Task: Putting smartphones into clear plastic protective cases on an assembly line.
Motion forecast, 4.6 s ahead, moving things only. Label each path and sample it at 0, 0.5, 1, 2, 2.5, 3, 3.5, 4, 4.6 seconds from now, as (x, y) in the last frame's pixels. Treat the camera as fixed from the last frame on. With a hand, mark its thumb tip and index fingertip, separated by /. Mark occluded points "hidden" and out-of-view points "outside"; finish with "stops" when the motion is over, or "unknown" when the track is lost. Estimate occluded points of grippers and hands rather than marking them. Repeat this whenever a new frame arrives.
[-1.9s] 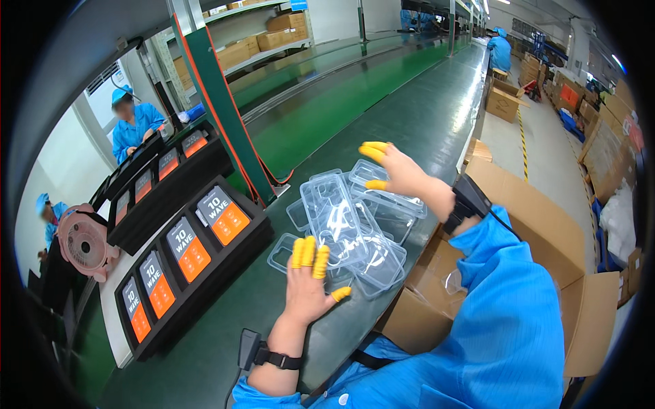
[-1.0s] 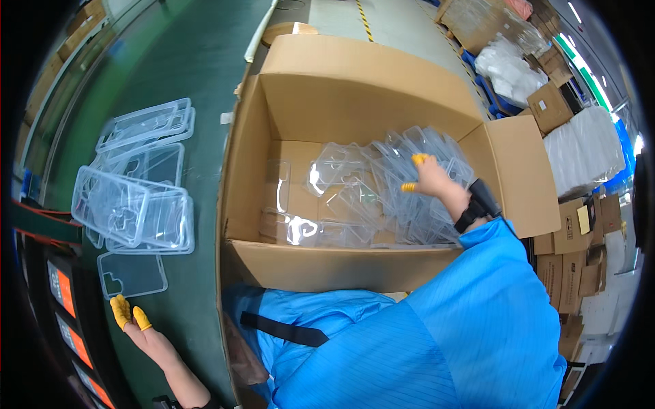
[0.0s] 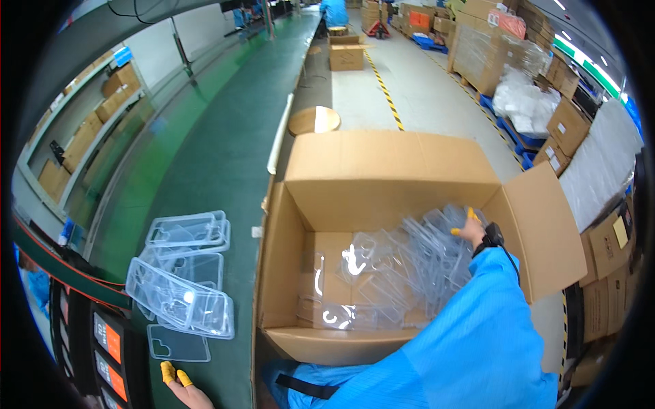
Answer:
bunch of clear phone cases: (455, 225) (449, 224) (458, 225) (441, 206) (247, 177) (148, 296) (159, 270) (159, 270) hidden
clear phone case: hidden hidden hidden hidden hidden hidden (134, 241) (139, 240) (151, 223)
left hand: (178, 372)/(162, 364) (181, 368)/(168, 360) (185, 368)/(173, 361) (183, 364)/(175, 357) (194, 359)/(186, 353) (174, 369)/(153, 356) (174, 324)/(146, 325) (176, 314)/(150, 315) unknown
right hand: (451, 232)/(470, 208) (448, 237)/(464, 204) (450, 236)/(460, 214) (442, 219)/(448, 204) (269, 200)/(249, 158) (174, 302)/(157, 323) (184, 217)/(150, 224) (159, 240)/(142, 229) (168, 196)/(154, 196)

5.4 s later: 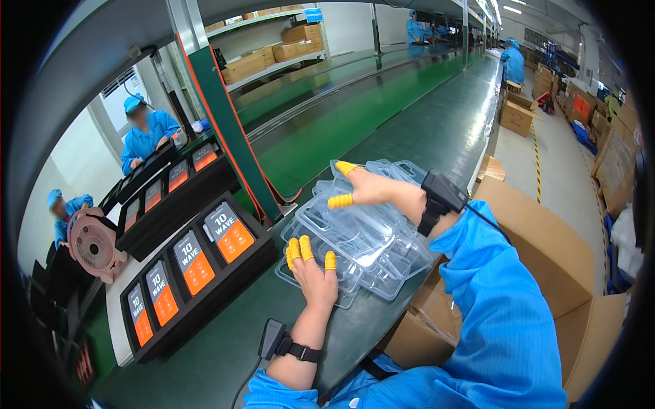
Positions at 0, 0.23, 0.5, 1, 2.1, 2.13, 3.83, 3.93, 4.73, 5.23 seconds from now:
clear phone case: (358, 174) (361, 170) (345, 157) (408, 184) hidden hidden hidden hidden hidden hidden
left hand: (330, 255)/(302, 239) (331, 254)/(303, 239) (332, 253)/(303, 238) (328, 251)/(300, 238) (252, 284)/(250, 271) (251, 284)/(250, 271) (254, 291)/(253, 276) (254, 289)/(254, 275) (281, 282)/(285, 277) (296, 276)/(294, 272)
right hand: (330, 205)/(338, 165) (340, 188)/(349, 169) (362, 156)/(364, 141) (419, 244)/(425, 215) (536, 322)/(556, 311) (536, 318)/(557, 307) (462, 344)/(470, 326) (455, 342)/(457, 323) (468, 350)/(466, 339) (478, 345)/(477, 337)

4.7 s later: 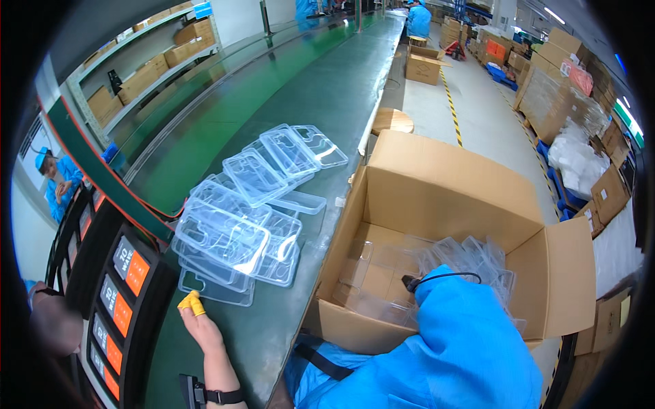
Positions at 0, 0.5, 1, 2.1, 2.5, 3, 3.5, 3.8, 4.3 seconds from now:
bunch of clear phone cases: (417, 275) (422, 272) (349, 182) (213, 211) hidden hidden hidden hidden hidden
clear phone case: hidden hidden hidden (193, 178) (140, 249) (216, 374) (226, 371) (247, 361) (237, 374)
left hand: (192, 301)/(196, 295) (203, 291)/(202, 286) (215, 294)/(212, 288) (212, 299)/(208, 290) (212, 294)/(201, 287) (155, 408)/(152, 408) unknown
right hand: (421, 307)/(415, 297) (427, 302)/(424, 293) (417, 174)/(403, 160) (239, 205)/(209, 184) (179, 222)/(158, 211) (222, 366)/(216, 371) (237, 370)/(232, 377) (255, 367)/(250, 373) (248, 377)/(241, 381)

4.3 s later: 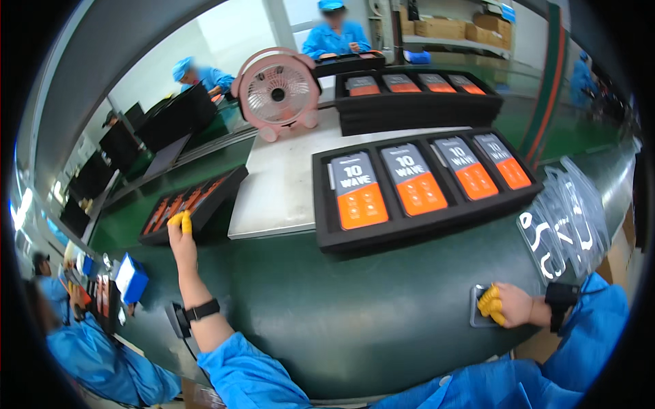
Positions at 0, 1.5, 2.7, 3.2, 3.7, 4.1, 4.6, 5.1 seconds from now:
clear phone case: (495, 307) (503, 325) (503, 325) (503, 325) (503, 325) (486, 323) (501, 326) (511, 324)
black foam tray of orange phones: (194, 207) (347, 329) stops
black foam tray of screen-up phones: (428, 186) (440, 175) (452, 177) stops
orange smartphone: (213, 189) (324, 303) (329, 293) (325, 296) (480, 294) (466, 326) (472, 322) (481, 321)
orange smartphone: (191, 199) (449, 362) stops
left hand: (186, 218)/(186, 214) (305, 236)/(285, 218) (350, 336)/(322, 325) (324, 319)/(312, 310) (455, 344)/(440, 298) (462, 348)/(455, 304) (484, 368)/(471, 311) (485, 350)/(476, 331)
right hand: (491, 316)/(483, 315) (483, 219)/(488, 205) (496, 305)/(491, 301) (508, 311)/(511, 295) (516, 314)/(517, 302) (496, 340)/(504, 314) (491, 342)/(507, 288) (499, 347)/(528, 283)

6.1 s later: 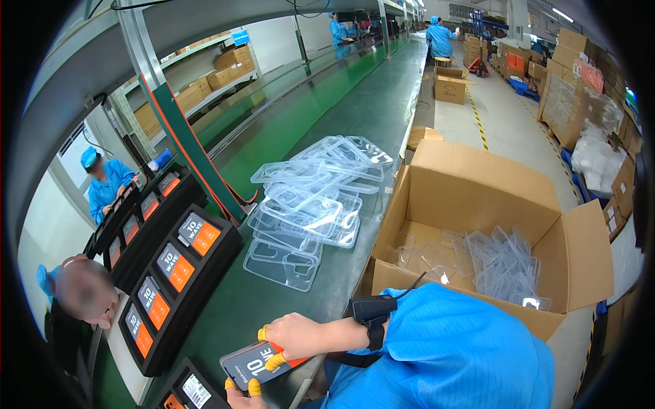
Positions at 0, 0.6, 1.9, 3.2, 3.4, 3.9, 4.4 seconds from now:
clear phone case: (263, 361) (253, 370) (205, 406) (201, 389) stops
clear phone case: (280, 264) (280, 264) (280, 264) (274, 297) (282, 294) (248, 320) (297, 328)
orange smartphone: (263, 362) (254, 371) (206, 406) (201, 389) stops
orange smartphone: (174, 403) (174, 403) (174, 403) outside outside outside (190, 395)
left hand: (253, 379)/(239, 371) (258, 386)/(238, 375) outside outside outside outside outside/(199, 401)
right hand: (276, 360)/(270, 339) (273, 368)/(266, 348) (250, 348)/(250, 334) (281, 308)/(279, 271) (287, 305)/(300, 274) (272, 300)/(266, 296) (283, 314)/(282, 298)

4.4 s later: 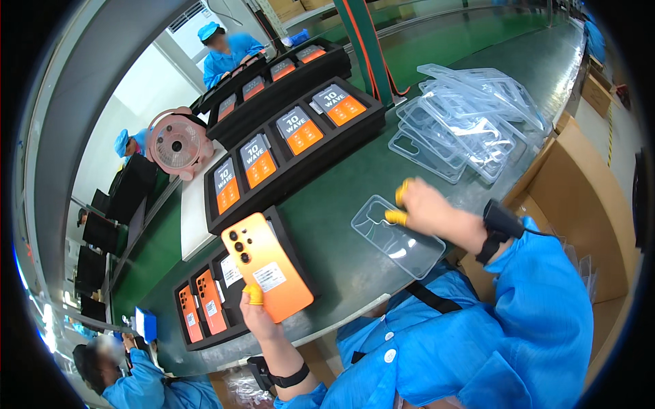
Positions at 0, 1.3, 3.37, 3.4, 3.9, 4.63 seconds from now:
clear phone case: (398, 237) (382, 255) (365, 253) (364, 252) (258, 281) (239, 285)
clear phone case: (425, 156) (425, 156) (425, 156) (425, 156) (424, 155) (396, 164)
orange smartphone: (267, 268) (383, 251) (366, 254) (365, 253) (258, 281) (239, 285)
left hand: (252, 286)/(258, 274) (377, 283)/(333, 243) (393, 287)/(388, 270) (389, 285)/(384, 271) (246, 319)/(258, 314) (210, 313)/(205, 320)
right hand: (393, 217)/(399, 201) (404, 266)/(391, 203) (374, 267)/(370, 243) (373, 267)/(370, 242) (405, 173)/(411, 150) (422, 154)/(411, 140)

